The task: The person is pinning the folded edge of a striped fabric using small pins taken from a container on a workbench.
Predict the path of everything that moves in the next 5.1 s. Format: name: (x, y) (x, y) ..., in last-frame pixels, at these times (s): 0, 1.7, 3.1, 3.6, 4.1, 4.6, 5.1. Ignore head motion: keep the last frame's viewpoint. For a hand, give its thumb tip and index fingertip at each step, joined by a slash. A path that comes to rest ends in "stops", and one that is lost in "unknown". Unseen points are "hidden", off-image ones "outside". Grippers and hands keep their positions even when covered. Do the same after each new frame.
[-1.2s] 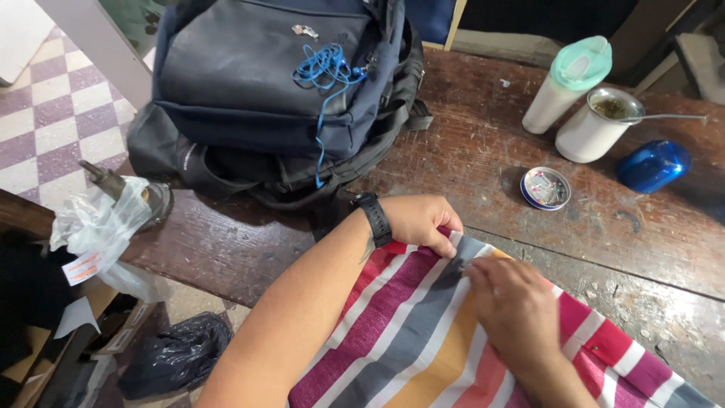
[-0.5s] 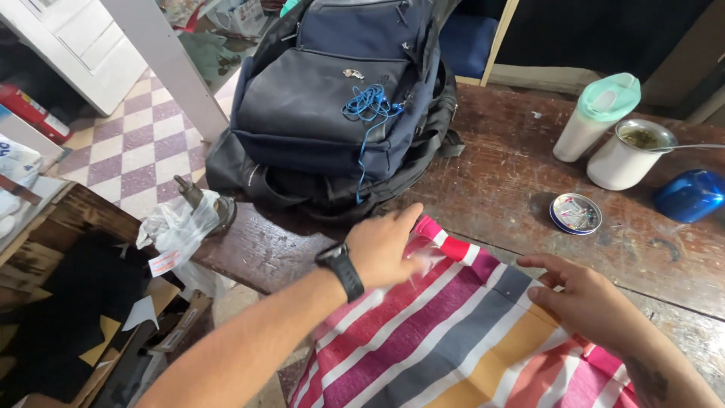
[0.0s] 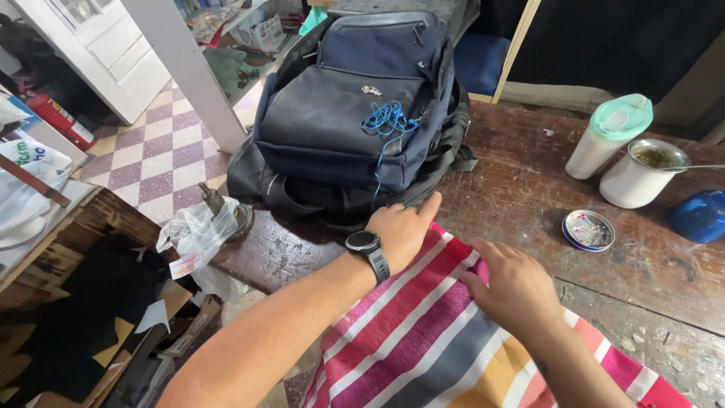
multicolored striped fabric: (442, 334) (483, 329) (483, 358) (482, 358) (475, 358) (475, 364) (473, 364)
left hand: (408, 226)/(438, 194) (502, 282)/(501, 278) (496, 249)/(511, 256) (493, 238)/(511, 248) (490, 243)/(504, 252) (500, 252)/(508, 257) (493, 249)/(489, 256)
right hand: (467, 274)/(473, 242) (611, 309)/(602, 280) (529, 279)/(522, 270) (518, 267)/(515, 271) (516, 270)/(520, 276) (521, 277)/(520, 276) (533, 284)/(532, 296)

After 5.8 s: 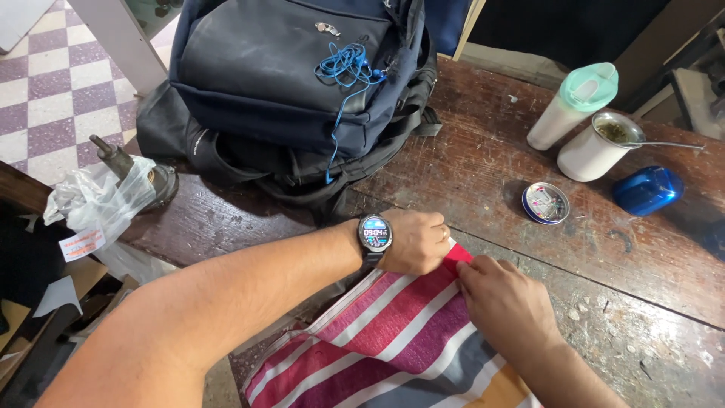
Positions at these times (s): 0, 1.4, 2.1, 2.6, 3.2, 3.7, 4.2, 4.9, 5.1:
multicolored striped fabric: (408, 343) (418, 332) (445, 295) (441, 293) (441, 294) (441, 294) (436, 298) (410, 312) (408, 316)
left hand: (439, 250)/(422, 254) (432, 238)/(443, 234) (432, 238)/(444, 228) (430, 235)/(441, 226) (430, 236)/(441, 227) (430, 236)/(440, 226) (428, 238)/(445, 228) (430, 219)/(446, 216) (428, 213)/(444, 226)
right hand: (460, 283)/(464, 277) (463, 277)/(474, 259) (548, 205)/(546, 196) (542, 201)/(541, 192) (541, 202)/(537, 194) (546, 201)/(542, 188) (556, 183)/(545, 179) (453, 245)/(445, 238) (451, 245)/(445, 237)

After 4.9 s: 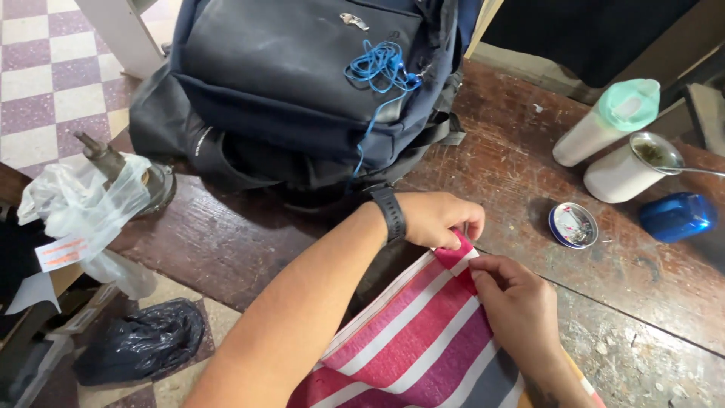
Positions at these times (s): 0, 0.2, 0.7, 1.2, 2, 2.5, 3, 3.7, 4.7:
multicolored striped fabric: (431, 346) (427, 350) (423, 349) (419, 343) (422, 350) (418, 351) (418, 355) (414, 359) (414, 360)
small sewing pin: (469, 265) (466, 268) (477, 278) (471, 279) (462, 273) (457, 273) (456, 272) hidden hidden
left hand: (454, 244)/(472, 242) (452, 237)/(469, 252) (446, 258)/(458, 261) (443, 254)/(465, 250) (433, 251)/(462, 250) (430, 245)/(452, 251) (437, 241)/(453, 249) (444, 241)/(456, 246) (450, 241)/(458, 246)
right hand: (481, 276)/(471, 266) (477, 274)/(469, 264) (488, 284)/(480, 278) (483, 287)/(473, 278) (474, 283)/(458, 278) (471, 284)/(459, 280) (471, 282)/(456, 281) (466, 278)/(453, 274) (474, 282)/(451, 271)

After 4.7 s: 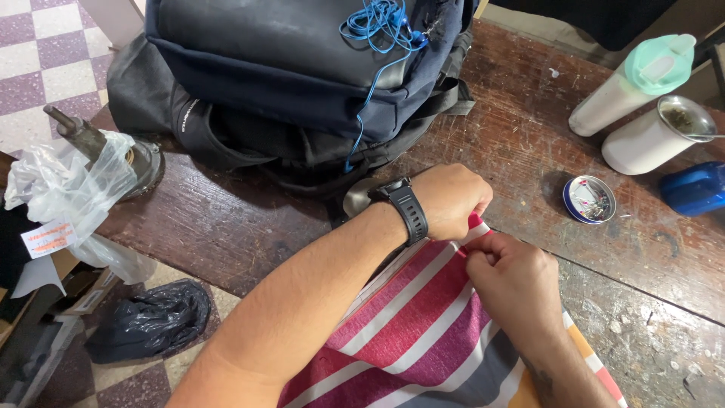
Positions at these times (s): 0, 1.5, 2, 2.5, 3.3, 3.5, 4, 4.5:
small sewing pin: hidden hidden (470, 249) hidden hidden hidden (457, 250) (454, 248)
left hand: (459, 216)/(467, 221) (455, 221)/(461, 229) (446, 218)/(468, 226) (453, 239)/(472, 237) (465, 255)/(480, 248) (463, 253)/(476, 247) (456, 235)/(472, 236) (458, 231)/(472, 235)
right hand: (485, 260)/(460, 249) (466, 246)/(471, 251) (480, 256)/(470, 252) (480, 257)/(489, 262) (476, 266)/(478, 270) (475, 265)/(478, 270) (472, 263)/(466, 265) (471, 271)/(462, 260)

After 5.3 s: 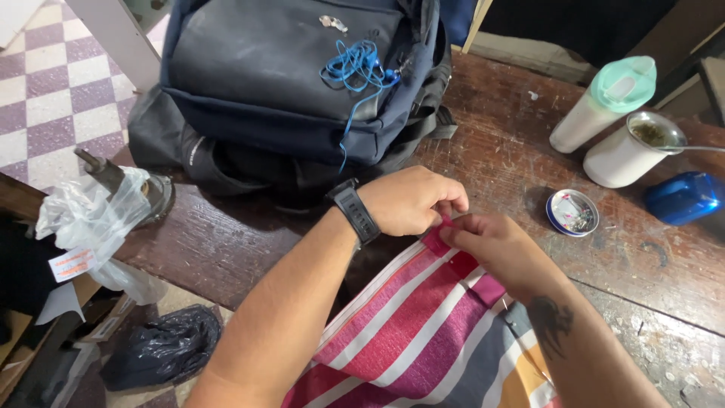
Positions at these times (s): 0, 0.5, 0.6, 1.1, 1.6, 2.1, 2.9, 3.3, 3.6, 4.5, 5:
multicolored striped fabric: (425, 338) (416, 335) (416, 336) (455, 327) (464, 316) (451, 270) (420, 317) (420, 320) (419, 326) (423, 339) (417, 344)
small sewing pin: hidden hidden hidden hidden hidden (558, 192) (465, 246) (457, 243) (454, 240) hidden hidden
left hand: (441, 218)/(462, 215) (424, 234)/(400, 238) (428, 241)/(407, 248) (434, 231)/(431, 229) (451, 225)/(448, 223) (446, 224)/(449, 227) (442, 224)/(448, 224) (444, 220)/(447, 227) (443, 221)/(446, 223) (438, 225)/(440, 238) (437, 229)/(445, 228)
right hand: (442, 234)/(438, 237) (452, 234)/(445, 241) (451, 232)/(445, 240) (572, 211)/(572, 201) (563, 206)/(567, 202) (573, 197)/(562, 193) (478, 255)/(470, 245) (471, 248)/(462, 240) (466, 246)/(458, 242) (456, 245)/(452, 247) (449, 247)/(452, 241)

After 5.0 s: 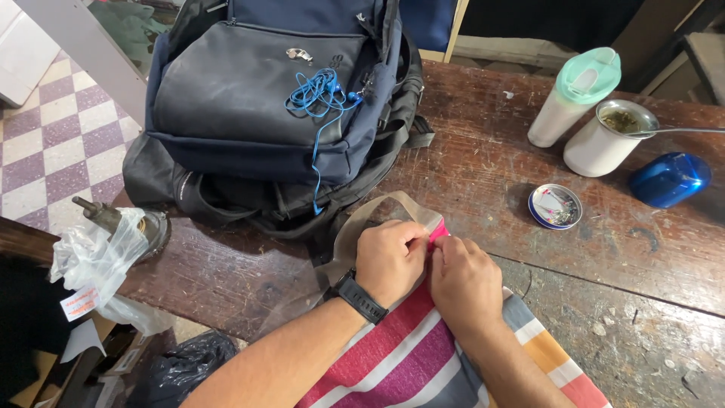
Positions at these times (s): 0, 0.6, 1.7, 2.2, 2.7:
multicolored striped fabric: (413, 354) (445, 334) outside (167, 403) (220, 146)
right hand: (438, 254)/(440, 248) (518, 280)/(517, 250) outside unknown

